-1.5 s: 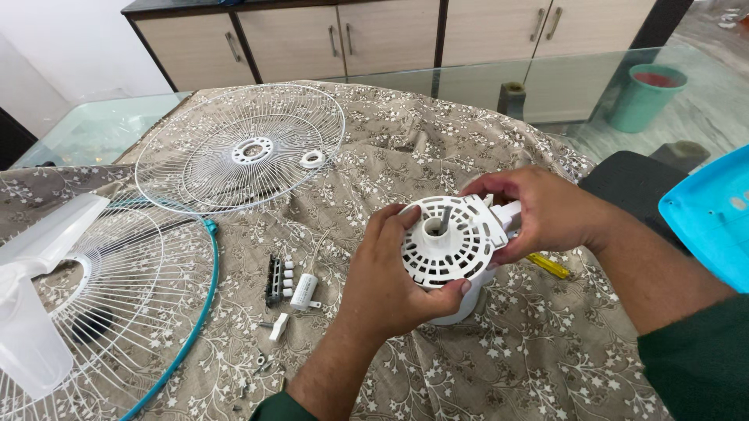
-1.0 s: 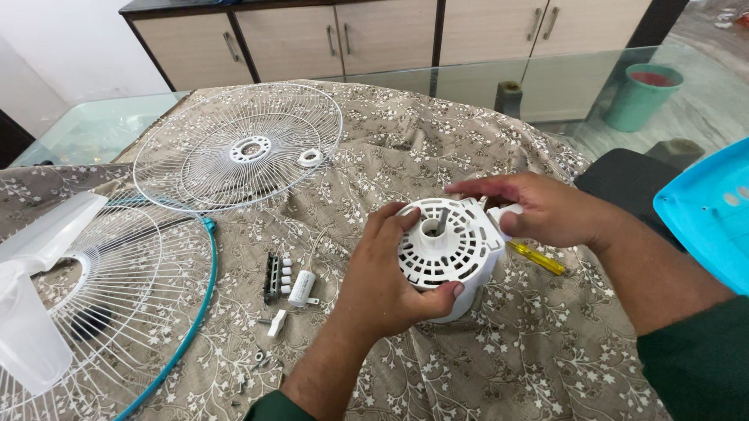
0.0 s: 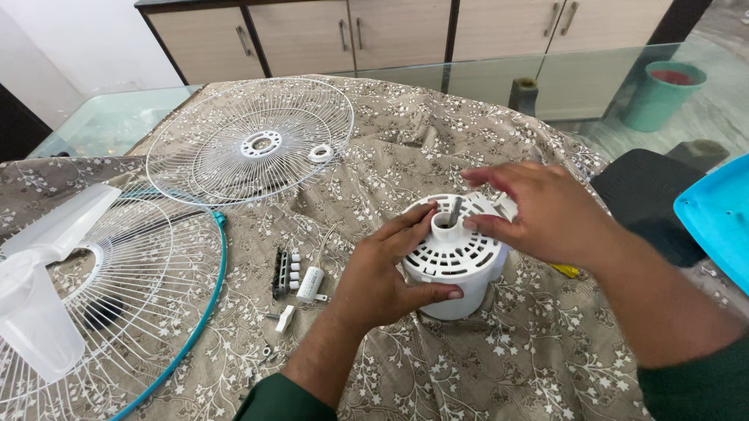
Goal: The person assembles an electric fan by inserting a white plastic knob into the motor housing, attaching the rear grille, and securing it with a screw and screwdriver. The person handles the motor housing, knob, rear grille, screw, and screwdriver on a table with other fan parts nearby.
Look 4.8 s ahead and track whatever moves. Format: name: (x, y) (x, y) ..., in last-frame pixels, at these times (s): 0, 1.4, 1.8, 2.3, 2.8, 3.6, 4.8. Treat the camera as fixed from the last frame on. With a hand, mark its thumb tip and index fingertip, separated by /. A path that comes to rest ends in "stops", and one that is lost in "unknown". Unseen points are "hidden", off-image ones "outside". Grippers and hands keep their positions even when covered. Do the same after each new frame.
white fan motor housing with vented cover: (453, 251) (450, 242) (451, 241) (454, 240) (448, 237) (455, 244) (438, 270)
left hand: (458, 303)/(435, 215) (446, 284)/(432, 224) (455, 286)/(435, 223) (450, 287)/(435, 221) (445, 280)/(429, 220) (436, 269)/(410, 216) (408, 264)/(401, 222)
right hand: (472, 221)/(470, 179) (453, 283)/(454, 258) (454, 284)/(458, 262) (473, 275)/(462, 246) (455, 274)/(457, 249) (474, 256)/(492, 202) (459, 245)/(448, 209)

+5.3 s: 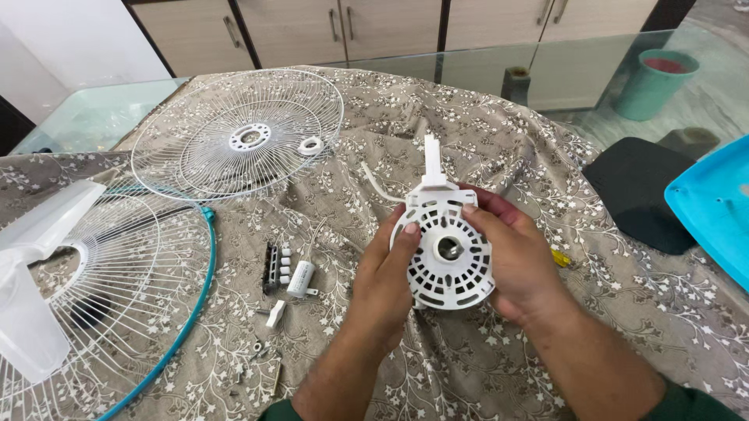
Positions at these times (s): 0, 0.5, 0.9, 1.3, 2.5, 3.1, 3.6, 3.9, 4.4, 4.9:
white fan motor housing with vented cover: (444, 249) (434, 222) (427, 221) (426, 226) (437, 219) (431, 219) (434, 224) (427, 223) (434, 224) (433, 225)
left hand: (407, 230)/(409, 210) (402, 194)/(422, 200) (396, 190)/(415, 192) (400, 228)/(408, 197) (411, 187)/(418, 193) (407, 162)/(415, 172) (415, 166)/(419, 169) (376, 156)/(385, 142) (434, 266)/(415, 191) (442, 259)/(417, 197)
right hand: (467, 209)/(457, 193) (458, 182)/(453, 176) (452, 199)/(446, 176) (453, 234)/(453, 181) (471, 190)/(466, 181) (452, 164)/(452, 165) (453, 169)/(455, 167) (461, 161)/(468, 152) (441, 250)/(442, 207) (440, 250)/(448, 216)

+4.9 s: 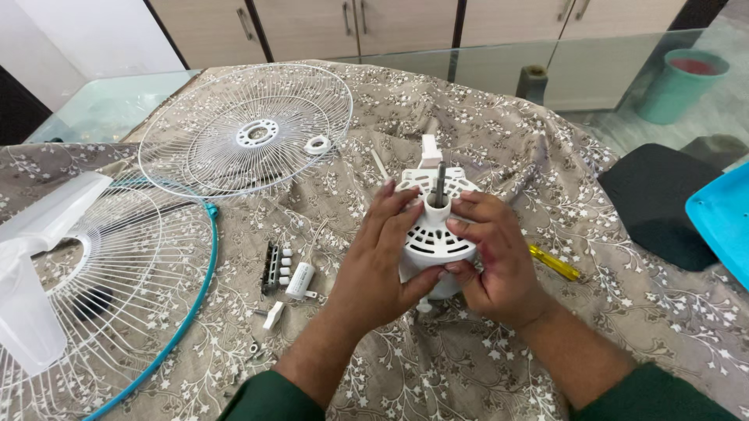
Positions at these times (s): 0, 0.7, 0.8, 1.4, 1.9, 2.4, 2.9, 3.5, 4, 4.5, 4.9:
white fan motor housing with vented cover: (437, 232) (431, 229) (431, 229) (431, 229) (431, 229) (431, 229) (431, 229) (418, 193) (420, 182) (394, 179) (403, 185)
left hand: (444, 268)/(420, 202) (376, 330)/(359, 267) (332, 333)/(329, 296) (189, 388)/(187, 372) (189, 390)/(188, 374) (211, 377)/(198, 355) (405, 311)/(326, 243) (444, 247)/(395, 198) (420, 229)/(378, 166) (408, 223)/(355, 167) (409, 232)/(360, 169)
right hand: (442, 260)/(453, 224) (378, 321)/(394, 293) (338, 355)/(349, 336) (269, 371)/(273, 354) (268, 365)/(280, 353) (337, 344)/(334, 332) (523, 253)/(526, 249) (577, 218)/(569, 213) (579, 219)/(578, 218) (476, 245)/(466, 247) (431, 255)/(441, 249)

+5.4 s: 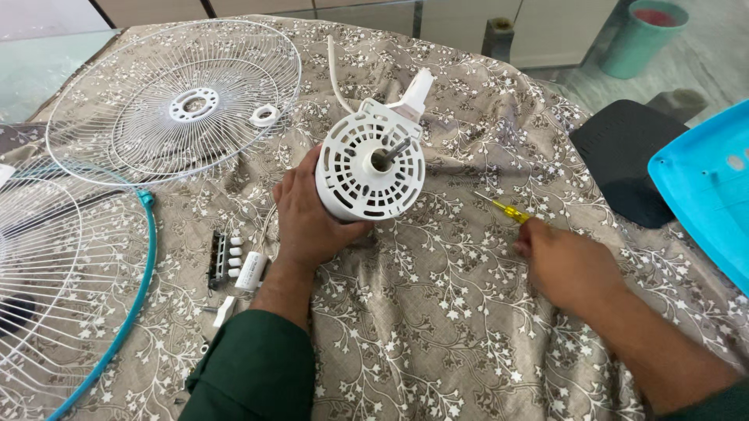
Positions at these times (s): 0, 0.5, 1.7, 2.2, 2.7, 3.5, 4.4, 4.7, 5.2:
white fan motor housing with vented cover: (370, 167) (389, 215) (408, 234) (413, 222) (384, 217) (374, 213) (380, 217) (377, 218) (389, 219)
left hand: (370, 221)/(319, 148) (376, 229)/(356, 159) (368, 299)/(350, 253) (442, 282)/(462, 284) (395, 263)/(422, 262) (393, 269)/(409, 268) (396, 277)/(408, 280) (384, 274)/(391, 280) (413, 279)/(443, 300)
right hand: (519, 247)/(527, 241) (524, 239)/(536, 236) (531, 238)/(545, 234) (532, 242)/(525, 239) (407, 231)/(418, 200) (405, 220)/(418, 193) (418, 256)/(411, 242) (414, 258)/(418, 228) (430, 265)/(434, 226)

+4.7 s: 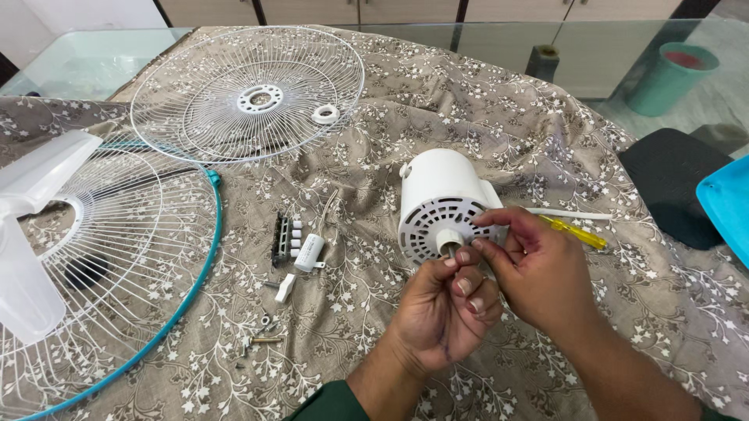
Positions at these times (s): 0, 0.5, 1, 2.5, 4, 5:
left hand: (453, 258)/(462, 263) (470, 271)/(497, 293) (465, 260)/(481, 278) (452, 245)/(469, 251) (449, 240)/(475, 243) (459, 247)/(483, 254)
right hand: (478, 248)/(484, 221) (486, 259)/(493, 222) (483, 242)/(496, 204) (474, 226)/(482, 180) (475, 229)/(476, 216) (469, 226)/(480, 214)

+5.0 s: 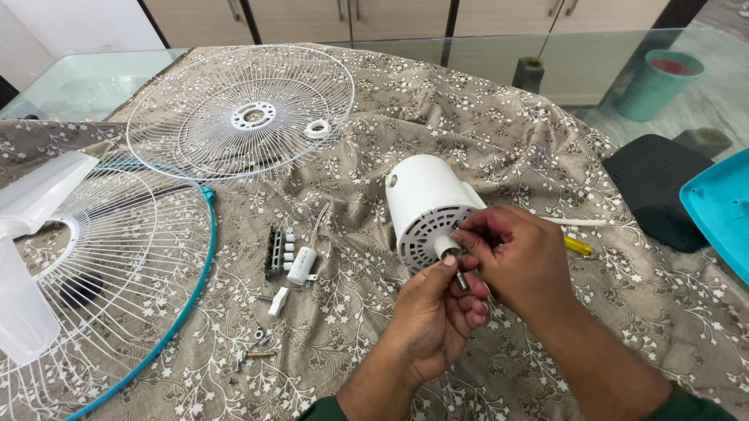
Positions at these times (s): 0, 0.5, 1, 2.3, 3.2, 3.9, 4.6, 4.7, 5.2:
white fan motor housing with vented cover: (433, 214) (432, 213) (433, 212) (441, 215) (446, 225) (467, 238) (468, 249) stops
left hand: (447, 258)/(471, 265) (447, 256)/(471, 264) (449, 258)/(471, 268) (446, 258)/(465, 264) (449, 227)/(465, 249) (465, 233)/(492, 265) (468, 239)/(491, 270) (471, 243)/(497, 274) (477, 254)/(512, 288)
right hand: (455, 238)/(466, 225) (458, 235)/(464, 220) (458, 233)/(472, 222) (546, 229)/(550, 210) (541, 246)/(547, 186) (492, 247)/(491, 244) stops

